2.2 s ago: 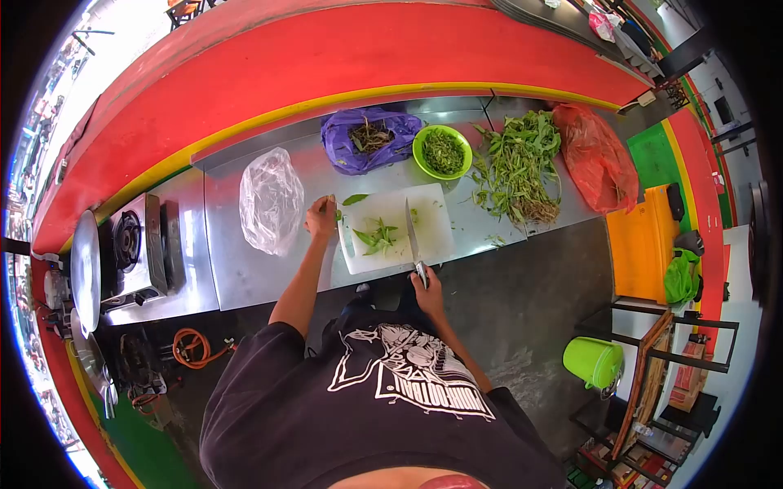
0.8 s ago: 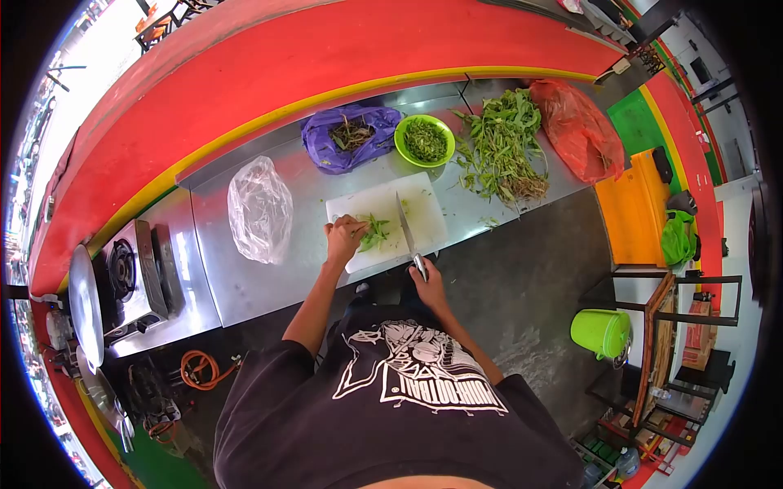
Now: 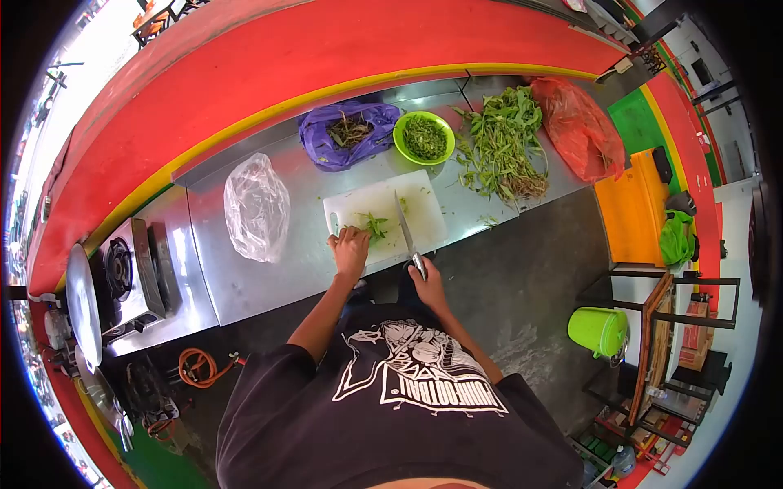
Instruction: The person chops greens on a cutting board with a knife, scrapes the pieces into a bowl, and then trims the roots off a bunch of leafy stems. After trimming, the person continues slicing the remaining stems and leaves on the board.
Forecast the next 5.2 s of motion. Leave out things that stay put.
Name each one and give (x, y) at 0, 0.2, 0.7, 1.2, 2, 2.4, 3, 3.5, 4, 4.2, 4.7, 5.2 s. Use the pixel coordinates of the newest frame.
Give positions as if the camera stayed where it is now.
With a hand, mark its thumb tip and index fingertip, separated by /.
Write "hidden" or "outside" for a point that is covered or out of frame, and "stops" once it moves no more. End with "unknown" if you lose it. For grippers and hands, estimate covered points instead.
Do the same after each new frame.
kitchen knife: (407, 235) (405, 234) (402, 235) (405, 235) (397, 248) (399, 248) (412, 252) (409, 251) (410, 252) (407, 253) stops
left hand: (368, 232)/(366, 233) (364, 231)/(364, 230) (363, 226)/(362, 224) (366, 237)/(364, 234) (359, 230)/(357, 229) (364, 232)/(362, 232) (360, 232)/(359, 232) (365, 236)/(362, 234) (362, 231)/(360, 229) (362, 222)/(359, 220) (353, 231)/(350, 230) (368, 227)/(367, 223)
right hand: (410, 263)/(416, 253) (409, 262)/(415, 252) (405, 263)/(411, 254) (407, 264)/(413, 253) (400, 277)/(405, 265) (402, 278)/(408, 266) (413, 279)/(417, 273) (411, 278)/(415, 269) stops

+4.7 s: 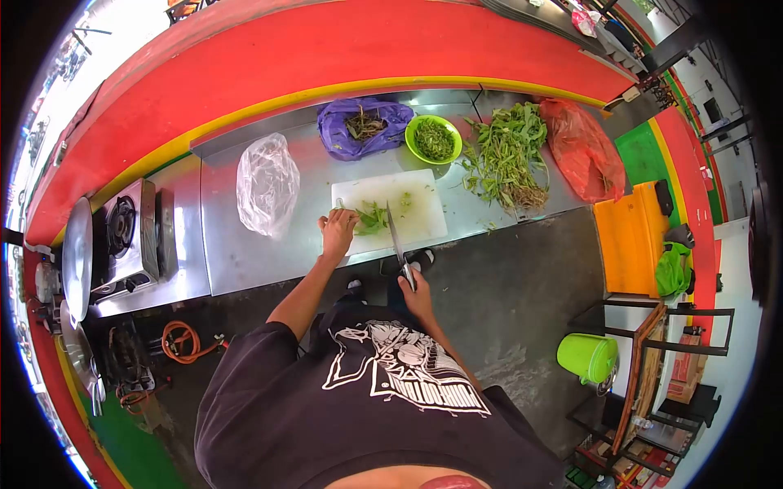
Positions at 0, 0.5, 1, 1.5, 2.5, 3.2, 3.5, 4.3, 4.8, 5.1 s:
kitchen knife: (398, 244) (401, 242) (403, 239) (401, 239) (389, 236) (392, 176) (388, 167) (405, 173) (388, 182) (390, 179)
left hand: (357, 215)/(354, 215) (372, 214)/(371, 210) (374, 213)/(372, 210) (373, 208)/(371, 207) (361, 203)/(361, 202) (373, 207)/(374, 206) (369, 205)/(368, 202) (369, 205)/(368, 205) (375, 206)/(377, 202) (379, 207)/(384, 200)
right hand: (401, 274)/(406, 265) (403, 271)/(408, 261) (405, 268)/(410, 260) (403, 269)/(409, 259) (392, 262)/(395, 250) (385, 206)/(388, 202) (378, 198)/(377, 204) (394, 196)/(391, 199) stops

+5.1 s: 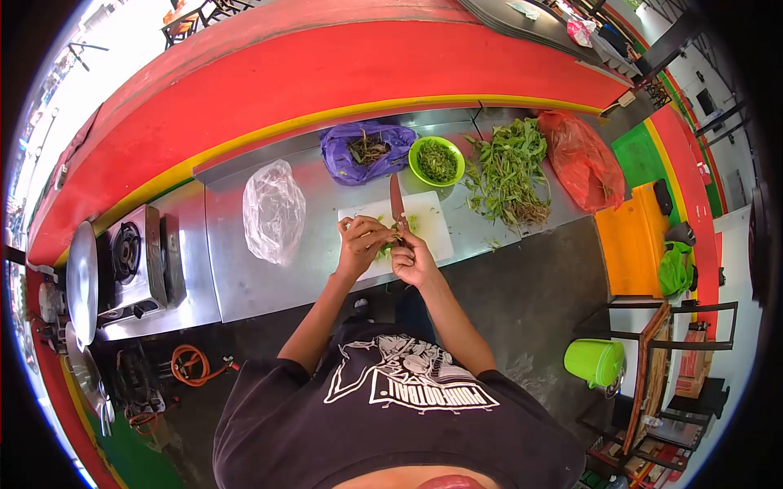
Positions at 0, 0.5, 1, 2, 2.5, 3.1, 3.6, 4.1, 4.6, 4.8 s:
kitchen knife: (398, 208) (402, 204) (398, 211) (399, 192) (404, 193) (383, 204) (405, 191) (403, 192) stops
small bunch of green leaves: (388, 241) (389, 242) (387, 245) (385, 250) (387, 253) (387, 254) (390, 253) (389, 257) stops
right hand: (400, 227)/(402, 227) (396, 224)/(397, 230) (391, 230)/(388, 230) (385, 243)/(393, 230) (393, 236)/(397, 235) (396, 236)/(399, 231) (401, 230)/(403, 233) (395, 232)/(397, 231) stops

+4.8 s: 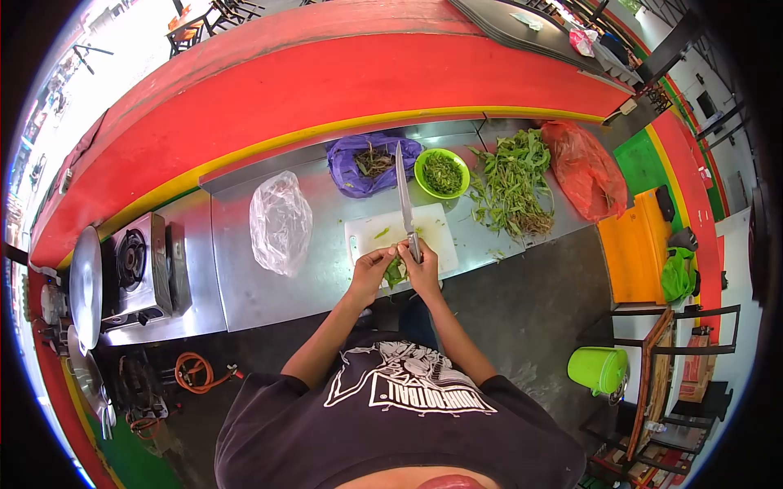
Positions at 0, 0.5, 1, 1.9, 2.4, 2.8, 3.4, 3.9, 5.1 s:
kitchen knife: (405, 204) (395, 216) (395, 224) (402, 231) (392, 232) (388, 232) (392, 226) (396, 222) (384, 228)
small bunch of green leaves: (393, 271) (393, 281) (395, 288) (394, 293) (389, 285) (387, 284) (385, 282) (388, 279) (382, 282)
left hand: (391, 246)/(399, 248) (388, 258)/(396, 257) (393, 266)/(399, 268) (393, 273)/(403, 270) (388, 265)/(396, 265) (391, 264)/(398, 266) (393, 270)/(398, 265) (391, 259)/(396, 259) (382, 264)/(388, 269)
right hand: (400, 241)/(401, 244) (397, 251)/(397, 246) (399, 261)/(398, 257) (400, 268)/(399, 269) (398, 264)/(396, 259) (398, 264)/(399, 260) (395, 258)/(401, 260) (397, 253)/(402, 256) (391, 260)/(395, 260)

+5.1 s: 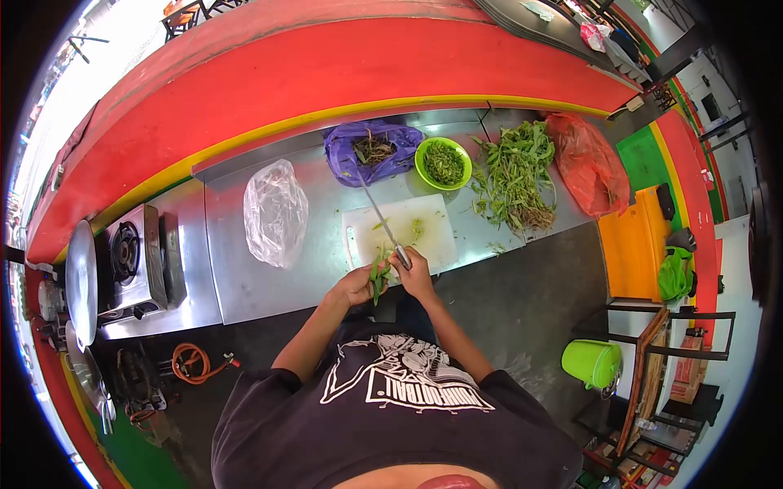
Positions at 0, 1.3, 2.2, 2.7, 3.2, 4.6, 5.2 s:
kitchen knife: (383, 221) (394, 205) (417, 221) (408, 226) (385, 224) (421, 238) (420, 274)
small bunch of green leaves: (379, 276) (382, 253) (373, 267) (383, 253) (378, 256) (384, 253) (372, 257)
left hand: (380, 257)/(386, 263) (382, 239)/(382, 235) (376, 259)/(375, 254) (387, 247)/(386, 243) (382, 250)/(383, 245) (387, 246)/(389, 241) (375, 248)/(373, 243)
right hand: (390, 254)/(394, 254) (388, 238)/(387, 243) (405, 251)/(405, 255) (405, 254)/(407, 255) (390, 252)/(395, 251) (426, 260)/(430, 250) (426, 298)/(429, 286)

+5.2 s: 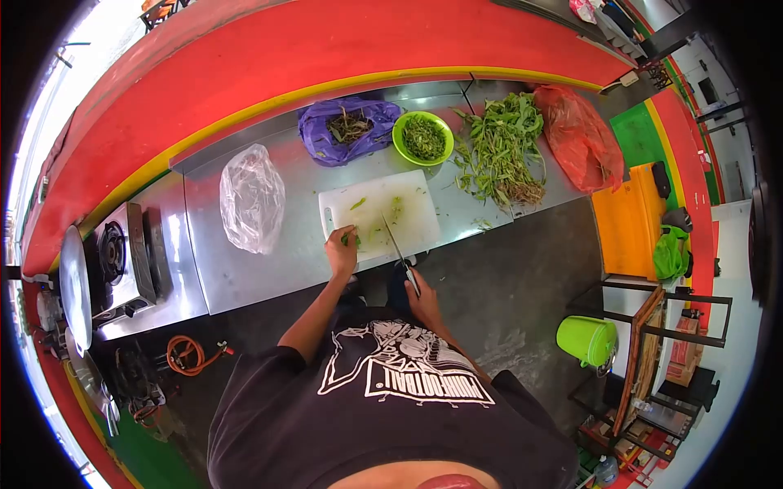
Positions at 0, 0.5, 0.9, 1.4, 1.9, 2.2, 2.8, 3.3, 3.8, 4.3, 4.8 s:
kitchen knife: (400, 254) (381, 231) (390, 257) (390, 212) (403, 243) (403, 245) (402, 243) (391, 224) (394, 232) (386, 223) (392, 228)
small bunch of green leaves: (350, 238) (342, 253) (338, 258) (344, 254) (371, 221) stops
left hand: (352, 229)/(351, 224) (345, 242)/(342, 237) (342, 246)/(340, 242) (349, 243)/(346, 238) (378, 216)/(379, 212) (379, 218)/(382, 213) (377, 219)/(382, 213) stops
right hand: (407, 279)/(411, 266) (388, 259)/(393, 245) (412, 272)/(411, 259) (403, 230)/(404, 219) (411, 271)/(415, 256) (412, 272)/(414, 257) (412, 270)/(413, 254) (400, 250)/(402, 232) (404, 259)/(406, 242) (392, 242)/(393, 223) (401, 253)/(403, 236)

